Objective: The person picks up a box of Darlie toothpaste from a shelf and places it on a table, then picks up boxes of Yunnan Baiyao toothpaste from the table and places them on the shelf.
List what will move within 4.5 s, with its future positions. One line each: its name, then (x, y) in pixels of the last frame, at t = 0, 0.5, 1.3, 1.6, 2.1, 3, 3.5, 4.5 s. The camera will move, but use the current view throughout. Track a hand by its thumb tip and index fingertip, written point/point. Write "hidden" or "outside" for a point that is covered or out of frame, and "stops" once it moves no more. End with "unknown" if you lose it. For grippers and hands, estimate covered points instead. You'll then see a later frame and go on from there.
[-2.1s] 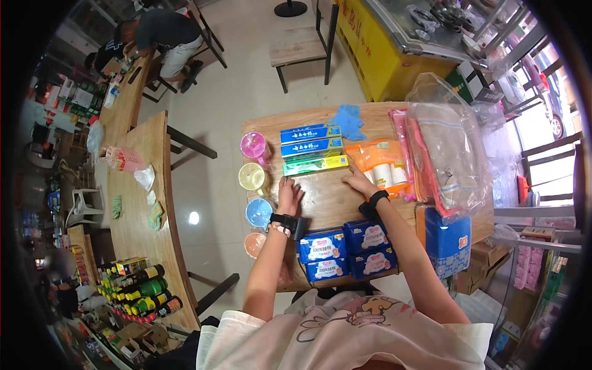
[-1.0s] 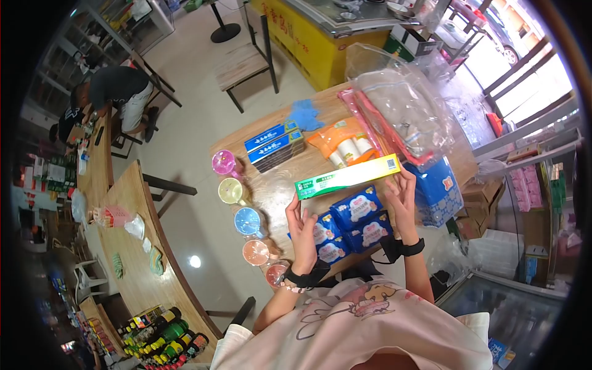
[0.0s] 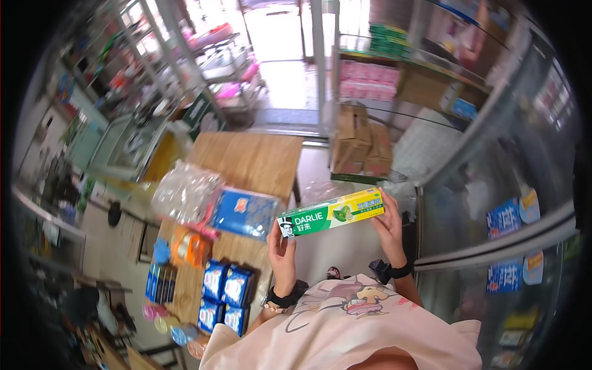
green and yellow Darlie toothpaste box: (331, 214) (401, 199) (408, 104) (398, 92) (393, 87) (403, 19) (399, 23) (392, 22)
left hand: (294, 241)/(278, 222) (352, 221)/(344, 199) (372, 123)/(366, 108) (364, 112)/(359, 99) (362, 108)/(356, 96) (377, 30)/(368, 20) (375, 30)/(366, 25) (365, 23)/(373, 28)
right hand: (374, 220)/(381, 190) (421, 220)/(433, 199) (426, 134)/(433, 120) (417, 120)/(423, 109) (413, 112)/(416, 104) (418, 42)/(419, 34) (411, 42)/(410, 37) (406, 34)/(397, 35)

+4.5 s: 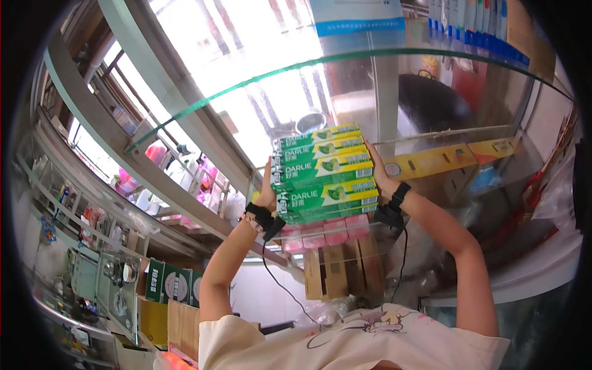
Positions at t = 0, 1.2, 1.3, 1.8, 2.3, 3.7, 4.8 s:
left hand: (273, 158)/(294, 159) (242, 199)/(245, 192) (261, 217)/(254, 206) (258, 205)/(263, 193) (259, 198)/(269, 193) (258, 165)/(273, 164) (252, 178)/(270, 175)
right hand: (365, 141)/(348, 142) (362, 164)/(348, 168) (360, 167)/(346, 170) (358, 162)/(343, 164) (358, 164)/(347, 164) (345, 134)/(326, 144) (350, 157)/(330, 164)

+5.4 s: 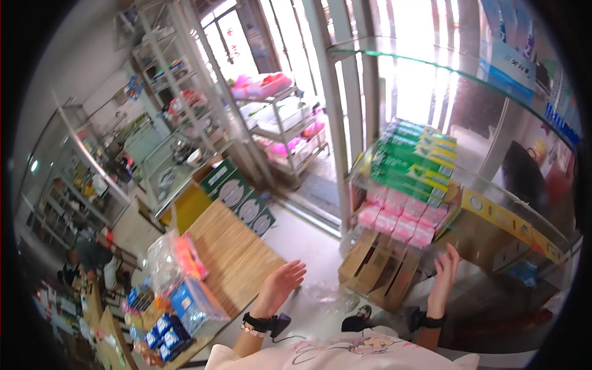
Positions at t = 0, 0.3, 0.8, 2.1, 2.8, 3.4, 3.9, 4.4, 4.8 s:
blue Yunnan Baiyao toothpaste box: hidden hidden (135, 296) (135, 296) (135, 296) (135, 296) (134, 298) (132, 302) (140, 315)
left hand: (285, 268)/(299, 261) (251, 337)/(262, 328) outside (144, 365)/(147, 360) (135, 340)/(140, 338) (122, 305)/(126, 304) (131, 305)/(131, 303) (128, 313)/(125, 306) (140, 336)/(136, 320)
right hand: (447, 256)/(449, 245) (359, 293)/(359, 277) (235, 364)/(230, 354) (141, 339)/(143, 338) (151, 329)/(153, 330) (129, 297)/(133, 294) (137, 298)/(139, 291) (143, 310)/(145, 297) (145, 328)/(149, 313)

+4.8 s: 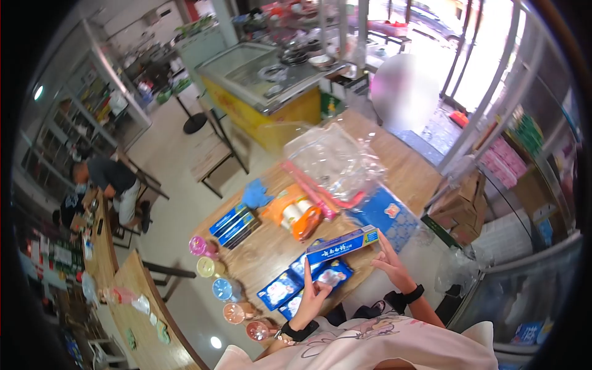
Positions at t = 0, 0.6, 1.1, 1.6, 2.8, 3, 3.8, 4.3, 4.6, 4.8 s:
blue Yunnan Baiyao toothpaste box: (341, 245) (475, 275) (501, 292) (509, 273) (526, 213) (534, 204) (547, 168) (548, 159) stops
left hand: (329, 289)/(304, 262) (448, 301)/(447, 269) (476, 309)/(486, 280) (490, 282)/(498, 256) (514, 216)/(517, 197) (526, 205)/(528, 187) (545, 165)/(542, 157) (546, 153)/(546, 152) stops
right hand: (374, 263)/(380, 232) (485, 298)/(493, 279) (500, 319)/(510, 303) (506, 299)/(514, 289) (528, 236)/(532, 229) (535, 226)/(537, 220) (553, 180)/(552, 178) (552, 167)/(549, 166) stops

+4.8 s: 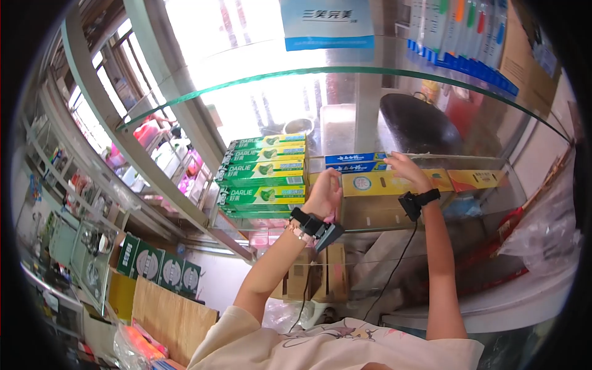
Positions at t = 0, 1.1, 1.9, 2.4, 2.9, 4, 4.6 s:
left hand: (338, 172)/(337, 168) outside unknown
right hand: (386, 158)/(389, 156) (359, 195)/(356, 181) outside outside outside outside outside

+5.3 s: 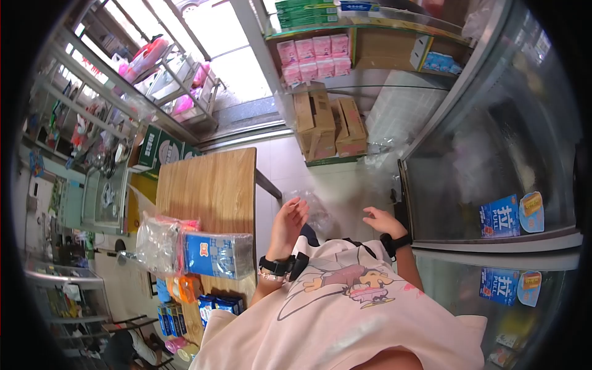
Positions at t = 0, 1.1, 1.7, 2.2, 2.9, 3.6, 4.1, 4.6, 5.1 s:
blue Yunnan Baiyao toothpaste box: (163, 319) (163, 319) (163, 319) (163, 319) (163, 319) (163, 319) (164, 319) (148, 341) outside
left hand: (292, 206)/(298, 199) (298, 210)/(303, 205) (245, 299)/(249, 292) (262, 369)/(262, 362) outside (166, 368)/(163, 362) (169, 333)/(167, 331) (165, 359)/(154, 356) outside
right hand: (364, 220)/(366, 211) (354, 215)/(354, 207) (287, 261)/(283, 252) (295, 331)/(290, 324) (250, 365)/(245, 359) (160, 329)/(161, 325) (168, 311)/(163, 302) (152, 330)/(141, 322) outside/(171, 365)

